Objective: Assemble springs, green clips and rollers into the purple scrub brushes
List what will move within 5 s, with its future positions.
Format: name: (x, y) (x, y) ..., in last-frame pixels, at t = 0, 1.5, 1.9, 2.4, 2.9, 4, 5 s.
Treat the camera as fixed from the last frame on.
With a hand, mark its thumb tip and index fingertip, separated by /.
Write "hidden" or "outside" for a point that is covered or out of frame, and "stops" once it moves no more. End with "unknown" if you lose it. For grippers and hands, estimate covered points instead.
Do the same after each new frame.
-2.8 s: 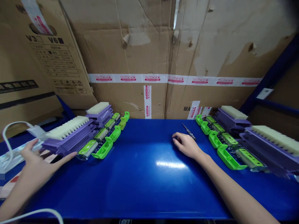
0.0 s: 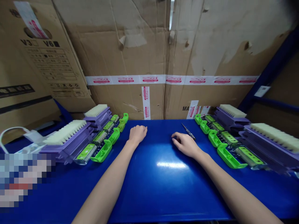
purple scrub brush with white bristles: (232, 114) hidden (228, 106) (173, 122) (170, 123) (162, 125) (158, 126)
left hand: (146, 127)/(143, 131) (147, 128)/(144, 132) (147, 128)/(144, 132) (147, 127)/(145, 132) (151, 125)/(150, 123) (159, 136)/(154, 119) (151, 131)/(155, 121)

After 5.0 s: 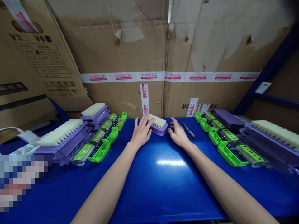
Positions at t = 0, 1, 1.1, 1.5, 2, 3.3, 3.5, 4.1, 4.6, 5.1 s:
curved green handle clip: (231, 155) (225, 152) (226, 155) (200, 153) (174, 133) (171, 130) (172, 130) (165, 131) (169, 132) (169, 135)
left hand: (150, 129)/(154, 119) (152, 129)/(154, 119) (152, 129)/(154, 119) (152, 129)/(154, 119) (151, 129)/(153, 119) (152, 129)/(152, 119) (152, 129)/(153, 120) (157, 132)/(155, 121) (158, 134)/(157, 124) (162, 137)/(163, 123)
right hand: (169, 128)/(170, 117) (218, 151)/(217, 143) (221, 157)/(220, 149) (201, 171)/(195, 159) (183, 119)/(186, 129) (174, 127)/(180, 118) (174, 125)/(179, 120) (170, 124)/(173, 119) (163, 137)/(167, 119) (165, 136)/(164, 118)

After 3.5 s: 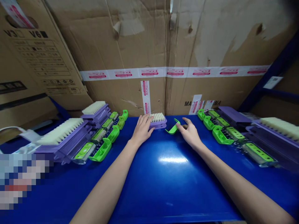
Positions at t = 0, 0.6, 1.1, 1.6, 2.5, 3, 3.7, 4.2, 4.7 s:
purple scrub brush with white bristles: (157, 121) (159, 122) (161, 125) (163, 127) stops
curved green handle clip: (174, 128) (167, 129) (171, 130) (171, 133) (170, 132) (169, 127) (169, 127) (169, 127) (169, 124)
left hand: (154, 127)/(154, 118) (158, 131)/(157, 120) (160, 133)/(159, 123) (164, 135)/(164, 121) (165, 137)/(163, 119) (160, 133)/(164, 119) (161, 133)/(166, 120) (162, 133)/(167, 120) (162, 133)/(165, 119)
right hand: (177, 123)/(181, 118) (172, 122)/(175, 116) (165, 136)/(169, 117) (167, 135)/(165, 116) (165, 139)/(164, 115) (168, 130)/(172, 113) (170, 126)/(174, 114) (167, 127)/(171, 115) (168, 126)/(171, 115)

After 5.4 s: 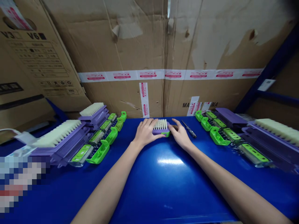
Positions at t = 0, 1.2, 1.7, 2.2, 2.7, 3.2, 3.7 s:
left hand: (165, 136)/(158, 120) (143, 125)/(148, 116) (159, 134)/(156, 124) (165, 138)/(154, 122) (158, 130)/(150, 120) stops
right hand: (169, 125)/(170, 118) (175, 127)/(174, 116) (168, 131)/(168, 119) (172, 127)/(171, 117) (169, 132)/(169, 119) (168, 134)/(167, 120) (191, 120)/(196, 101)

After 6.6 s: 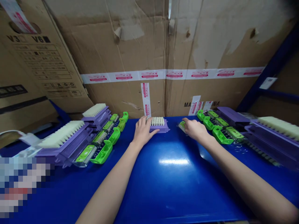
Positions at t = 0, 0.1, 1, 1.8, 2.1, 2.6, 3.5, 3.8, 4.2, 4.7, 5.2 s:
purple scrub brush with white bristles: (157, 124) (157, 124) (157, 124) (156, 124) (154, 123) (151, 121) stops
roller in clear plastic housing: (184, 126) (185, 126) (190, 126) stops
flat green slotted clip: (183, 128) (184, 126) (190, 120) (172, 130) (173, 128) (171, 131) stops
left hand: (158, 130)/(152, 118) (158, 130)/(152, 118) (158, 130)/(152, 119) (157, 129)/(151, 118) (155, 128)/(149, 118) (152, 125)/(141, 117) stops
right hand: (186, 126)/(183, 120) (186, 122)/(185, 120) (191, 119)/(190, 113) (174, 130)/(172, 122) (176, 129)/(173, 120) (172, 132)/(169, 124) (226, 126)/(225, 122) (235, 135)/(234, 133) (235, 140)/(234, 139) (237, 140)/(232, 141) (239, 140)/(235, 142)

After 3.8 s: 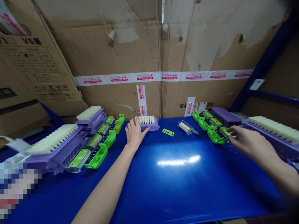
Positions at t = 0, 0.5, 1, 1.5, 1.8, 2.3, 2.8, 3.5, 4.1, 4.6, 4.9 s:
flat green slotted clip: (168, 132) (168, 132) (168, 132) (168, 132) (168, 132) (168, 132) (168, 132) (168, 133) (167, 134) (162, 134) (160, 132)
small metal spring: hidden hidden hidden (229, 139) (236, 136) (188, 131) (166, 127) (164, 129) (169, 129) (167, 131) (165, 132)
left hand: (148, 127)/(138, 119) (148, 127)/(138, 119) (148, 127)/(139, 119) (148, 127)/(138, 119) (148, 127)/(139, 119) (148, 127)/(139, 119) (165, 137)/(160, 128) (165, 134)/(165, 128) (165, 139)/(164, 137) (163, 137)/(164, 133) (162, 134)/(164, 125)
right hand: (228, 135)/(227, 133) (229, 140)/(227, 138) (230, 139)/(226, 140) (232, 139)/(228, 142) (240, 136)/(236, 139) (192, 130)/(190, 134) (167, 126)/(165, 127) (164, 129)/(166, 127) (167, 128)/(170, 127) (164, 130)/(168, 131) (163, 130)/(167, 131)

